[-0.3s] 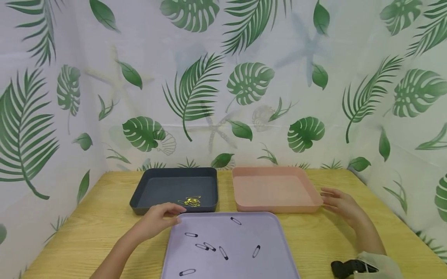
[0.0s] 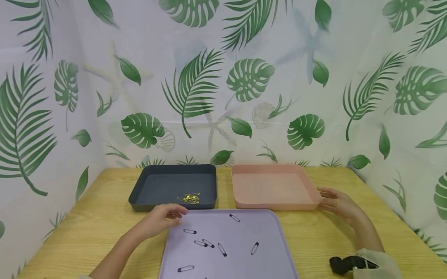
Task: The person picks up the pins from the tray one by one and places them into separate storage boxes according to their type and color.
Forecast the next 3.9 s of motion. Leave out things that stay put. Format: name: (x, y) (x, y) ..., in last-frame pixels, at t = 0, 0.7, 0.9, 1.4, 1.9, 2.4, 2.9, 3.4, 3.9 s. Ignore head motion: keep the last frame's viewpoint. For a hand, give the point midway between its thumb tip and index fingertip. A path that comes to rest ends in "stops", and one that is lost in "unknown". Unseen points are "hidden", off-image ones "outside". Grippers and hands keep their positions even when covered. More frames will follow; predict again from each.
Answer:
black safety pin: (190, 232) (190, 232) (191, 232) (190, 232) (190, 232) (191, 230) (191, 231) (200, 219) (216, 198)
left hand: (196, 210) (200, 220) (200, 222) (198, 223) (199, 223) (200, 223) (200, 224) (209, 211) (222, 192)

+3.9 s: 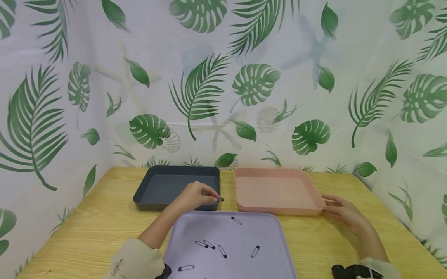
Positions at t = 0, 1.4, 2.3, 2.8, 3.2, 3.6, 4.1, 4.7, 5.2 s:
black safety pin: (219, 199) (248, 191) (256, 192) (258, 194) (259, 195) (262, 196) (264, 197) (261, 202) (261, 202)
left hand: (225, 194) (252, 187) (259, 188) (262, 189) (263, 189) (264, 190) (266, 192) (266, 190) (261, 192)

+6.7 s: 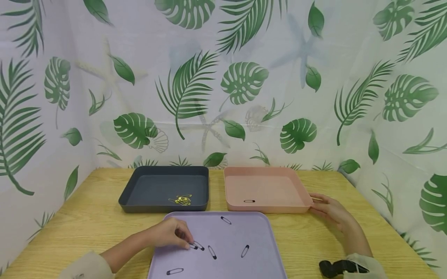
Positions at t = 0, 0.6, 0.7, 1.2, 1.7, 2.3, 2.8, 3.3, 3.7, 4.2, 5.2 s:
black safety pin: (191, 246) (192, 247) (192, 247) (197, 237) (213, 225) (223, 207) (230, 198) (241, 193) (244, 188) (245, 188) (250, 187)
left hand: (201, 237) (200, 237) (200, 236) (204, 228) (218, 217) (227, 201) (234, 193) (244, 188) (247, 185) (248, 184) (253, 183)

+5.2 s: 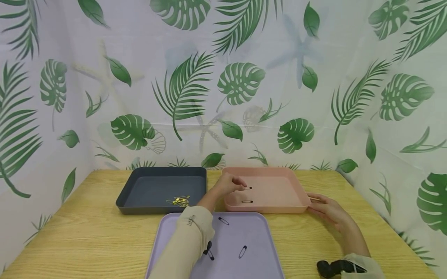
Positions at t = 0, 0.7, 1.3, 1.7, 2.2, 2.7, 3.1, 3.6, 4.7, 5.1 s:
black safety pin: (247, 188) (248, 188) (243, 199) stops
left hand: (251, 183) (251, 184) (251, 184) (249, 183) (234, 191) (210, 213) (192, 235) (185, 255) (186, 261) (187, 260)

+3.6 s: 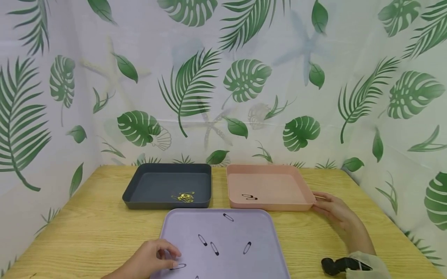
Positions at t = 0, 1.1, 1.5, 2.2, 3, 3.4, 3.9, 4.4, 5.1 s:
black safety pin: (178, 267) (180, 265) (182, 266) (191, 252) (208, 231) (219, 221) (231, 210) (236, 201) (242, 195)
left hand: (191, 250) (191, 256) (192, 255) (200, 242) (217, 222) (225, 213) (236, 204) (241, 196) (247, 190)

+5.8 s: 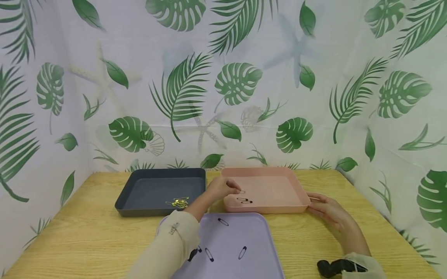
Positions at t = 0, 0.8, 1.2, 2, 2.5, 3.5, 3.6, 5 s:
black safety pin: (242, 191) (245, 191) (246, 192) (248, 203) stops
left hand: (246, 187) (249, 187) (250, 188) (248, 187) (236, 186) (208, 234) stops

